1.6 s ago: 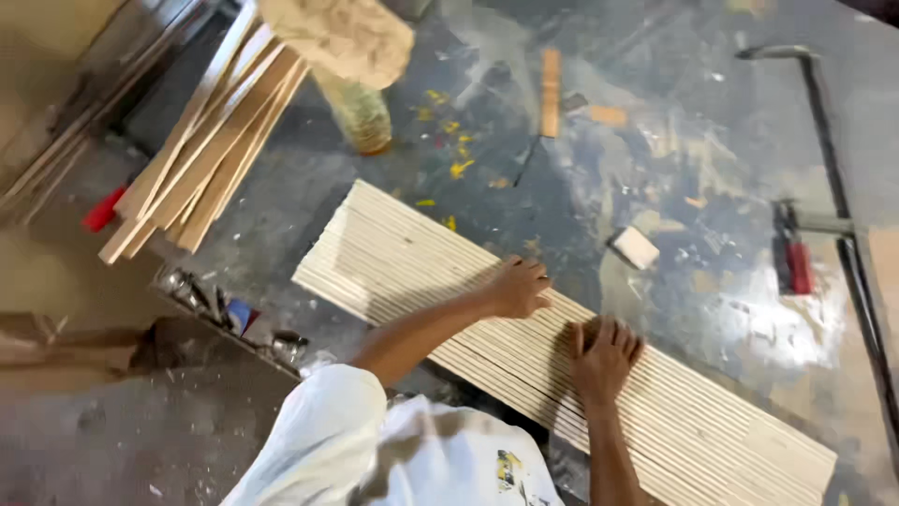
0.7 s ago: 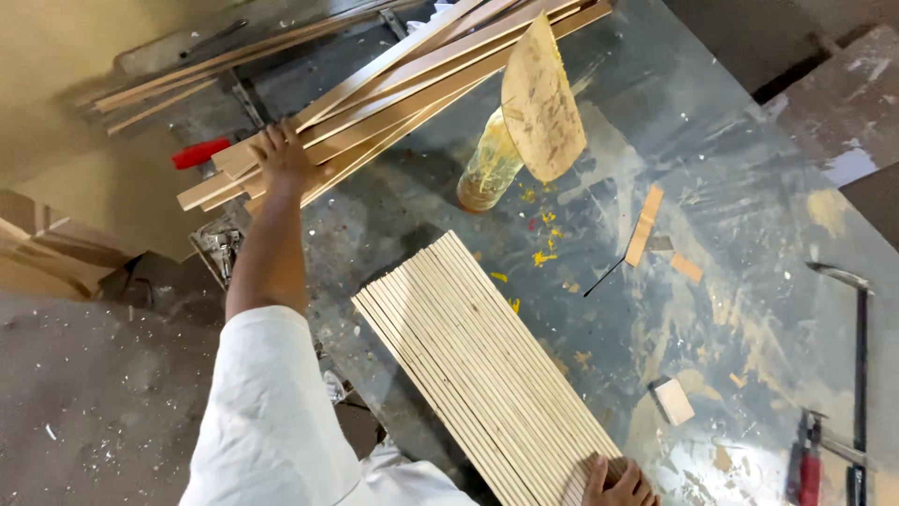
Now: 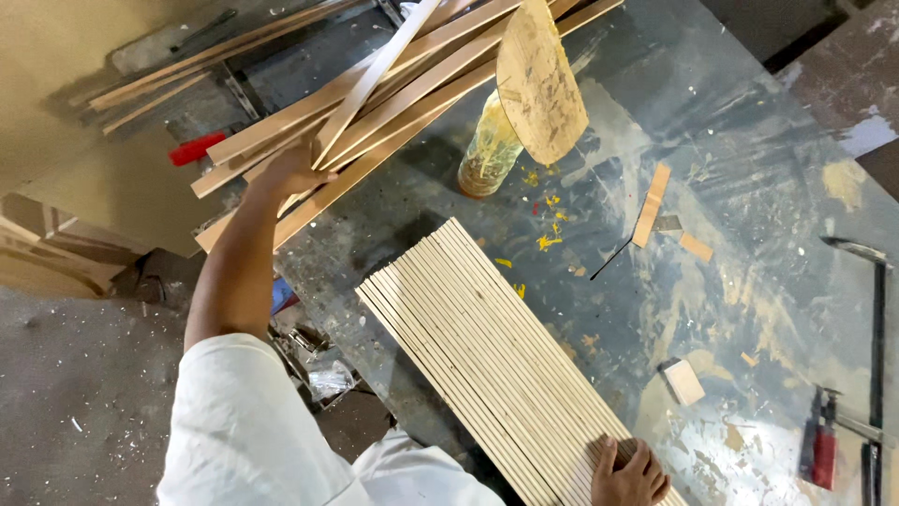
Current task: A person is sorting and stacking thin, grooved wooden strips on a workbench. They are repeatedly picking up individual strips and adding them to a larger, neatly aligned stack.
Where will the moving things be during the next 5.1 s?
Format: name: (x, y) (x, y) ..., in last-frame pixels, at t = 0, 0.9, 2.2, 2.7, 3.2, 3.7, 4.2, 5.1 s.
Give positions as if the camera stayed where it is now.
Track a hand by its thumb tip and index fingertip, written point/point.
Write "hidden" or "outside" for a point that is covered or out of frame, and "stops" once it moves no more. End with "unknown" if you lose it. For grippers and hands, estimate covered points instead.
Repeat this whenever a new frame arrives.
bunch of thin wooden strips: (393, 49) (331, 146) (784, 452) (683, 468) (656, 430) (654, 430) (638, 415) (634, 432)
left hand: (338, 178)/(312, 134) (269, 290)/(273, 290) (576, 425)/(590, 390) (554, 360)/(569, 363) (551, 329)/(579, 324) (542, 320)/(559, 312) (560, 326)/(561, 301) (464, 213)/(462, 215)
right hand: (616, 435)/(637, 445) (611, 437)/(636, 441) (623, 452)/(653, 452) (640, 472)/(664, 474) (648, 473)/(689, 472) (683, 479)/(729, 483) (690, 477)/(700, 484) (684, 483)/(683, 472)

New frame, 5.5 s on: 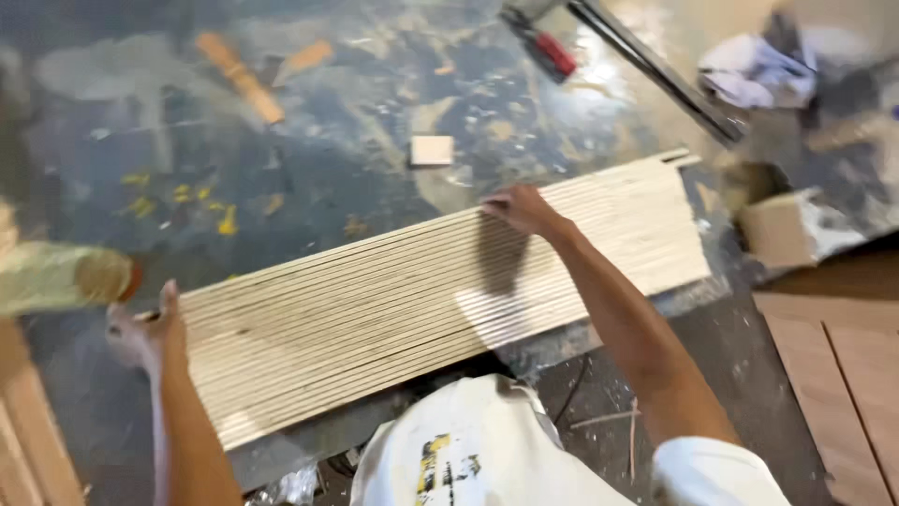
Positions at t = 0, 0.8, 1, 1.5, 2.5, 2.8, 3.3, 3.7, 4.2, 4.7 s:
left hand: (170, 287)/(113, 306) (175, 283)/(153, 299) (171, 290)/(165, 294) (163, 297)/(157, 296) (336, 267)/(317, 249) (331, 267)/(315, 245) (44, 395)/(28, 389) (32, 413)/outside (79, 421)/outside (72, 469)/(54, 488)
right hand: (484, 209)/(480, 203) (677, 146)/(678, 156) (668, 150)/(670, 157) (680, 140)/(676, 160) (481, 214)/(482, 188) (411, 258)/(431, 221) (406, 249)/(427, 218) (411, 243)/(429, 214) (405, 254)/(420, 223) (401, 254)/(418, 224)

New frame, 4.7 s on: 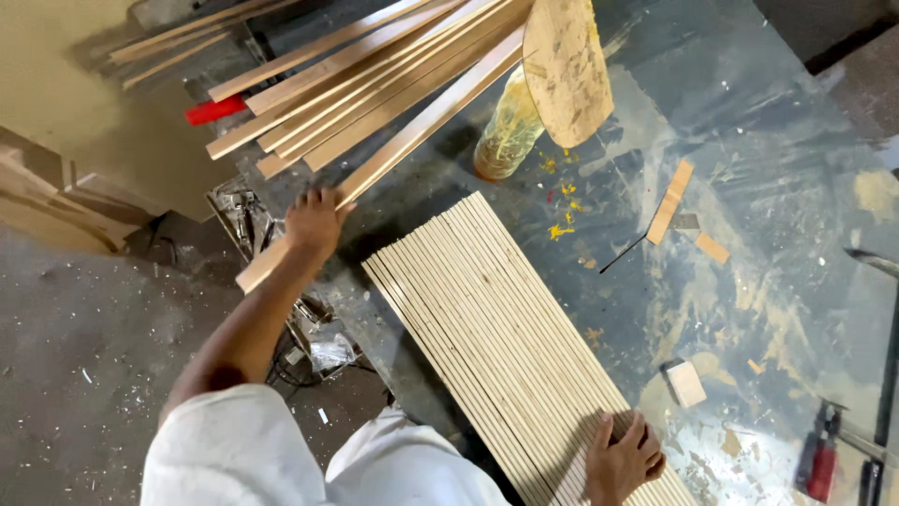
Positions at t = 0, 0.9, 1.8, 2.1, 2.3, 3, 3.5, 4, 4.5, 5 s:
bunch of thin wooden strips: (428, 119) (440, 118) (434, 128) (415, 143) (423, 141) (399, 157) (305, 101) (651, 301) (636, 374) (637, 400)
left hand: (351, 202)/(327, 189) (314, 105)/(285, 69) (288, 237)/(270, 230) (341, 224)/(303, 185) (390, 191)/(358, 155) (357, 221)/(352, 229) (277, 276)/(258, 251) (535, 317)/(541, 311) (603, 349)/(612, 331) (597, 366)/(607, 341)
right hand: (611, 413)/(636, 415) (611, 413)/(635, 416) (607, 412)/(632, 412) (607, 413)/(632, 413) (609, 416)/(635, 415) (607, 419)/(636, 416) (606, 418)/(633, 416) (604, 421)/(634, 412) (619, 427)/(649, 430) (624, 432)/(659, 431)

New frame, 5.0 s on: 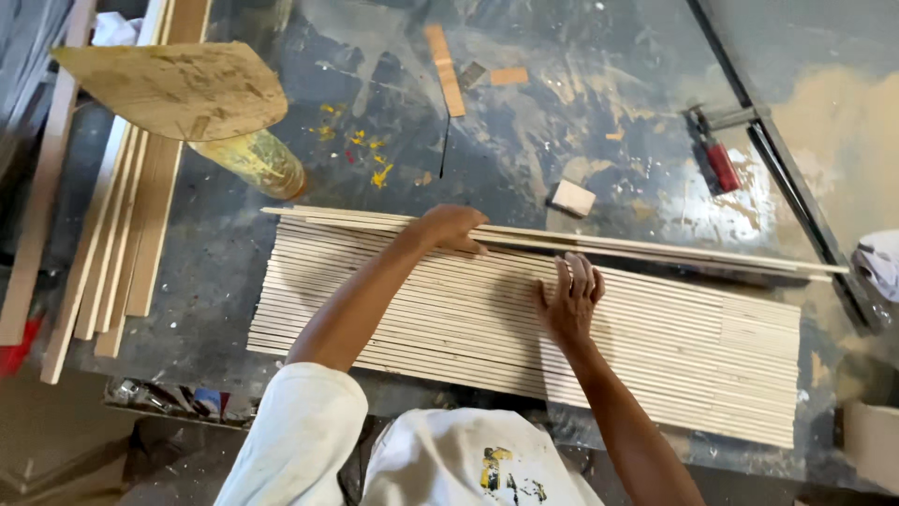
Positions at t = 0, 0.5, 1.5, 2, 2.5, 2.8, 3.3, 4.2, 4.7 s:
bunch of thin wooden strips: (555, 240) (543, 237) (532, 243) (534, 242) (527, 247) (520, 242) (536, 246) (570, 247) (569, 244)
plastic glue bottle with spreader on top: (225, 141) (225, 141) (181, 100) (185, 162) stops
left hand: (487, 252)/(484, 224) (490, 243)/(486, 215) (205, 101)/(124, 94) (197, 141)/(112, 171) (405, 219)/(403, 201) (437, 232)/(436, 217) (441, 229)/(440, 220) (450, 230)/(447, 221) (454, 227)/(448, 217)
right hand: (539, 283)/(556, 260) (555, 250)/(563, 228) (546, 257)/(546, 241) (546, 253)/(550, 238) (552, 250)/(550, 236) (557, 251)/(565, 230) (828, 302)/(833, 304) (795, 288)/(798, 297) (800, 291)/(809, 293)

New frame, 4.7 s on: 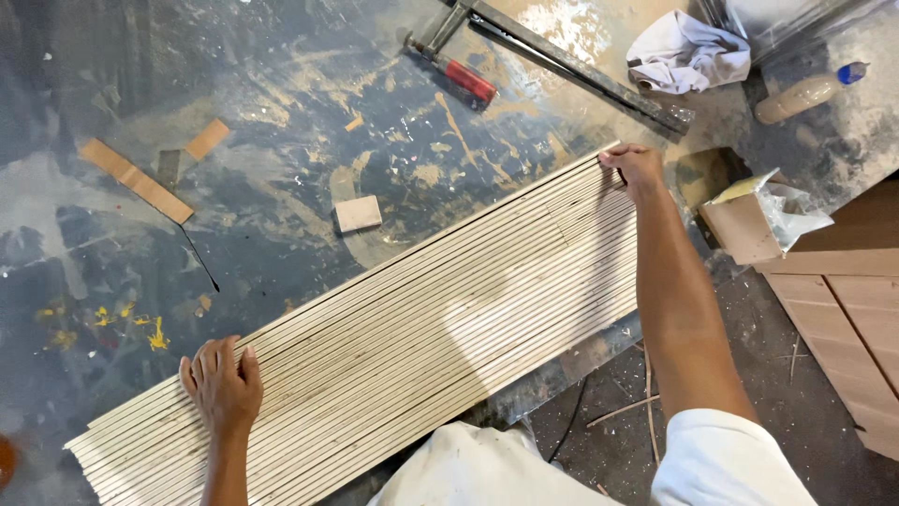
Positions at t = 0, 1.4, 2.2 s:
bunch of thin wooden strips: (368, 278) (354, 287) (335, 303)
right hand: (599, 156)/(605, 154) (595, 154)/(601, 151) (334, 312)/(335, 273)

